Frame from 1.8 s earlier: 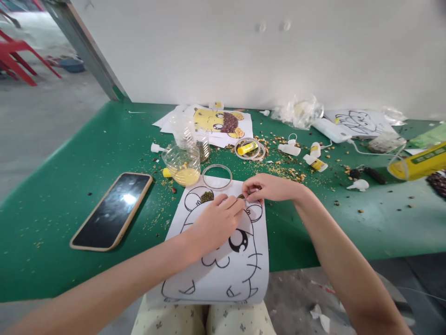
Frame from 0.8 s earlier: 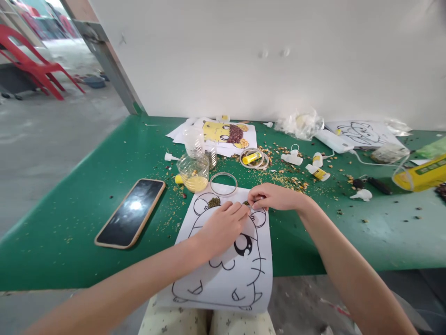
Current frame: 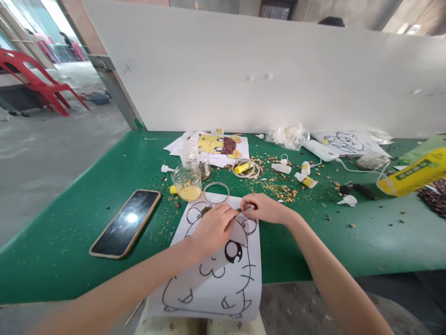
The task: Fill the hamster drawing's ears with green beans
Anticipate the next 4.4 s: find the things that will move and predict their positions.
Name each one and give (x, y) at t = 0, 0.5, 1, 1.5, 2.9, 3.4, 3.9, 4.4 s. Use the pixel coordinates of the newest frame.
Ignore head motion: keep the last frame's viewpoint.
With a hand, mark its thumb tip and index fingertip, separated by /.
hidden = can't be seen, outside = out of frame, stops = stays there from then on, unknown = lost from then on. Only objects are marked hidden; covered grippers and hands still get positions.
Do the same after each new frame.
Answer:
small white plastic nozzle tip: (242, 212) (243, 213) (242, 215) (248, 213) (243, 202) (244, 206) (245, 211) (245, 211)
left hand: (231, 220)/(238, 217) (228, 239)/(240, 218) (245, 238)/(241, 222) (244, 238)/(241, 221) (240, 202)/(239, 209) (229, 200)/(235, 185) (226, 206)/(233, 188) (228, 208)/(236, 189)
right hand: (247, 214)/(245, 215) (246, 214)/(245, 215) (244, 214)/(245, 217) (250, 214)/(251, 216) (249, 199)/(247, 202) (254, 206)/(261, 213) (247, 212)/(254, 219) (246, 211)/(255, 217)

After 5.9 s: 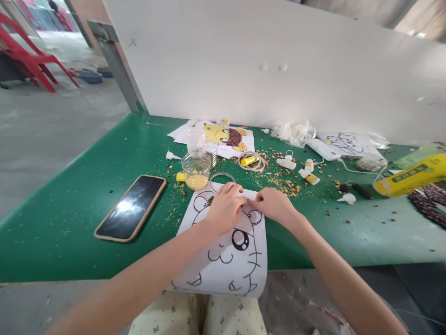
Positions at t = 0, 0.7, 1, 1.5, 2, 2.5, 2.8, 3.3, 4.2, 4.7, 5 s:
small white plastic nozzle tip: hidden (253, 202) (253, 204) (257, 205) (263, 207) (254, 204) stops
left hand: (237, 203)/(246, 207) (239, 208)/(248, 207) (243, 211)/(248, 206) (243, 219)/(247, 204) (242, 219)/(248, 204) (236, 213)/(245, 206) (234, 213)/(244, 205) (238, 215)/(245, 206) (244, 217)/(254, 206) stops
right hand: (247, 202)/(260, 211) (256, 202)/(263, 211) (256, 202)/(259, 210) (256, 207)/(255, 211) (266, 207)/(263, 214) (257, 203)/(258, 211) (256, 202)/(257, 211) (255, 204)/(259, 212) (254, 206)/(259, 212) (256, 204)/(258, 212) (258, 210)/(260, 215)

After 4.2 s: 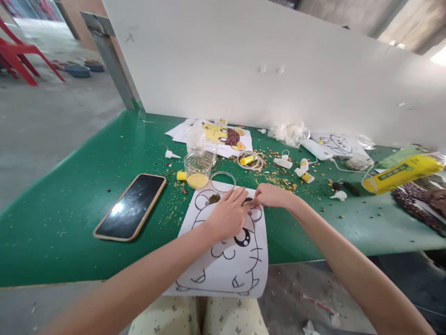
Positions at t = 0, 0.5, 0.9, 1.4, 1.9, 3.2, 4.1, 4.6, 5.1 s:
right hand: (254, 203)/(259, 209) (257, 201)/(259, 209) (258, 207)/(260, 212) (258, 205)/(263, 209) (261, 200)/(266, 203) (262, 201)/(264, 201) (260, 202)/(260, 204) stops

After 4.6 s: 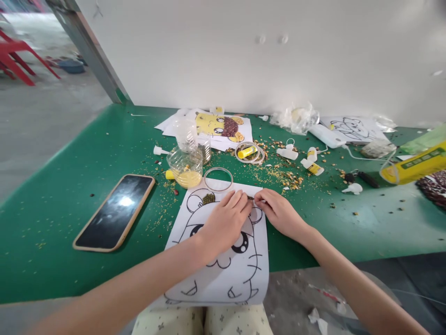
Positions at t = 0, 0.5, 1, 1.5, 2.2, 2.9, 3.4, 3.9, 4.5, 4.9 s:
small white plastic nozzle tip: (254, 201) (254, 202) (257, 198) (253, 199) (254, 201) (254, 197) (254, 197) (254, 197) (257, 201) (271, 173)
right hand: (259, 201)/(258, 206) (260, 202)/(260, 207) (261, 197)/(262, 202) (257, 198)/(258, 201) (257, 199)/(258, 202) (259, 197)/(257, 200) (261, 198)/(258, 202) (260, 197)/(258, 202) (262, 199)/(260, 204) (274, 176)/(274, 175)

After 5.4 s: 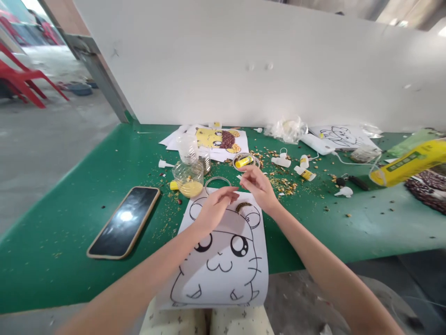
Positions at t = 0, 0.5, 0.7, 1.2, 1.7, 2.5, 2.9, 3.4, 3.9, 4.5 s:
small white plastic nozzle tip: (240, 178) (235, 185) (235, 183) (241, 178) (237, 181) (240, 177) (242, 179) (247, 173) (242, 177) (240, 188)
left hand: (230, 195)/(239, 189) (234, 191)/(241, 194) (234, 190)/(242, 192) (235, 191)/(237, 184) (240, 197)/(239, 198) (221, 188)/(224, 173) (235, 193)/(229, 199) (234, 192)/(228, 195) (234, 193)/(230, 191) (233, 195)/(231, 192)
right hand: (242, 180)/(240, 171) (230, 205)/(235, 178) (232, 203)/(236, 177) (237, 191)/(242, 170) (236, 194)/(237, 173) (243, 180)/(242, 178) (244, 180)/(241, 179) (251, 177)/(247, 175) (245, 181)/(242, 181) (243, 190)/(238, 176)

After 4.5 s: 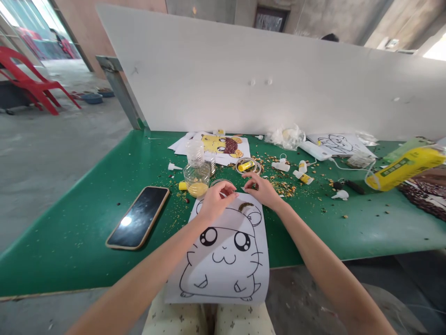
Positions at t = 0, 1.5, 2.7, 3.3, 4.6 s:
small white plastic nozzle tip: (243, 189) (243, 198) stops
left hand: (237, 194)/(235, 191) (245, 202)/(236, 203) stops
right hand: (246, 190)/(242, 178) (247, 205)/(246, 204) (247, 201)/(247, 202) (248, 210)/(248, 205) (245, 201)/(246, 202)

